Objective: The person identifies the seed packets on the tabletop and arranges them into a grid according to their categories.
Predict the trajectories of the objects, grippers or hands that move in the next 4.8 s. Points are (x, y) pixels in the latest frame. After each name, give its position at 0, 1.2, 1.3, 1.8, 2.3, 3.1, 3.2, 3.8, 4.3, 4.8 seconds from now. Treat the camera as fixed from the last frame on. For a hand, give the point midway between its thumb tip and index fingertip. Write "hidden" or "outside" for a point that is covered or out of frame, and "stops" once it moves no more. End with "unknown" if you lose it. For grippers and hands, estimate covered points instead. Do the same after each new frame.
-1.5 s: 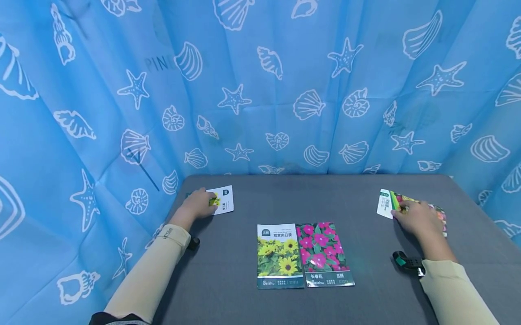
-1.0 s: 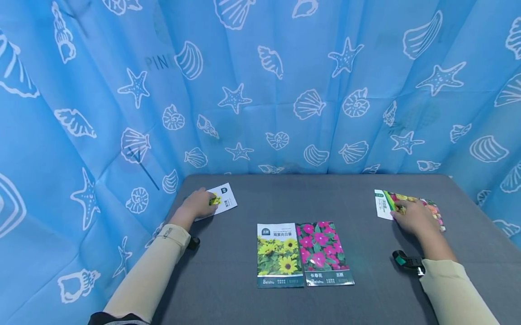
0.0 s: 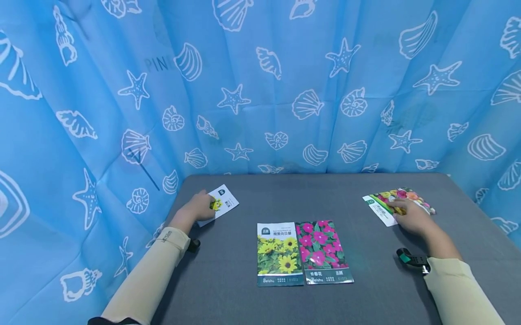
right hand: (398, 210) (402, 203) (401, 203) (399, 204) (398, 204) (395, 207) (394, 208) (392, 203) (387, 206) (386, 206)

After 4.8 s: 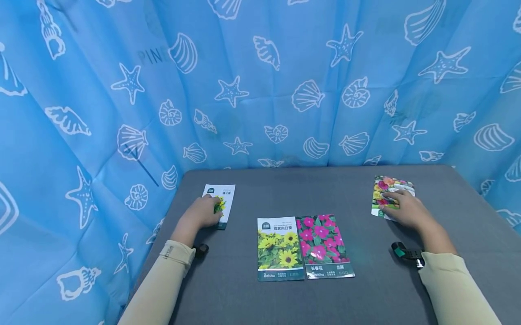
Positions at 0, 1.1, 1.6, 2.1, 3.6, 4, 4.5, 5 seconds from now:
white seed packet with yellow-flowered greens: (215, 206) (216, 206) (217, 205) (218, 205) (226, 206) (228, 205) (230, 204) (232, 202)
multicolored flower seed packet: (393, 199) (392, 197) (392, 196) (389, 196) (376, 195) (374, 195) (368, 194) (365, 194)
left hand: (226, 206) (227, 206) (228, 206) (228, 206) (238, 206) (240, 206) (242, 205) (245, 204)
right hand: (388, 200) (388, 201) (387, 201) (385, 201) (372, 200) (369, 200) (365, 199) (361, 198)

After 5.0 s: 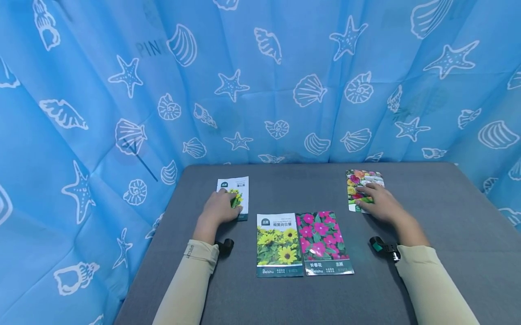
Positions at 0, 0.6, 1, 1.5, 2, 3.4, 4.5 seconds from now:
white seed packet with yellow-flowered greens: (232, 199) (234, 197) (235, 197) (237, 195) (240, 194) (249, 192) (254, 192)
multicolored flower seed packet: (366, 191) (362, 189) (359, 189) (356, 188) (353, 187) hidden (337, 187)
left hand: (244, 200) (246, 198) (248, 197) (249, 196) (253, 196) (262, 194) (267, 194)
right hand: (361, 196) (358, 194) (355, 193) (351, 192) (348, 192) unknown

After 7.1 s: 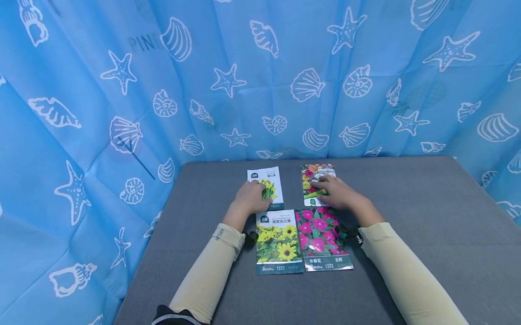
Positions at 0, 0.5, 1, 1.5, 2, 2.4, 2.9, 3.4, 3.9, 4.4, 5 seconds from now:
multicolored flower seed packet: (320, 184) (317, 186) (314, 186) (312, 186) stops

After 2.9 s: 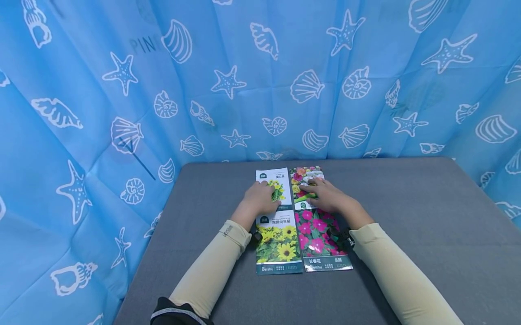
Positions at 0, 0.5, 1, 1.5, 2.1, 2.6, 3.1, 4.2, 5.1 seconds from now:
left hand: (284, 194) (284, 195) (283, 194) (283, 194) (281, 193) (268, 195) (252, 196) (248, 197) (255, 200)

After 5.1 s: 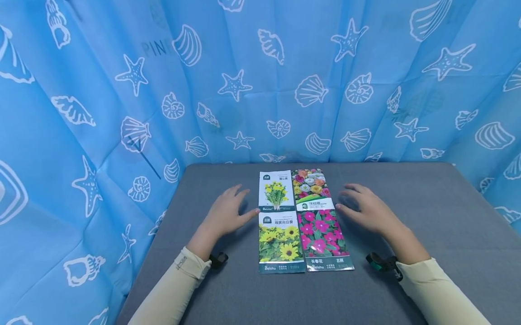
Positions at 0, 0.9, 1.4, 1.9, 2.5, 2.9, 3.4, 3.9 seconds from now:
pink periwinkle seed packet: (323, 239) (323, 239) (323, 239) (324, 239) (329, 242) (331, 244) stops
left hand: (259, 200) (285, 207) (286, 217) (289, 242) (286, 245) (285, 248) (284, 249) (283, 215)
right hand: (343, 201) (318, 202) (315, 217) (317, 234) (322, 238) (323, 240) (326, 242) (325, 217)

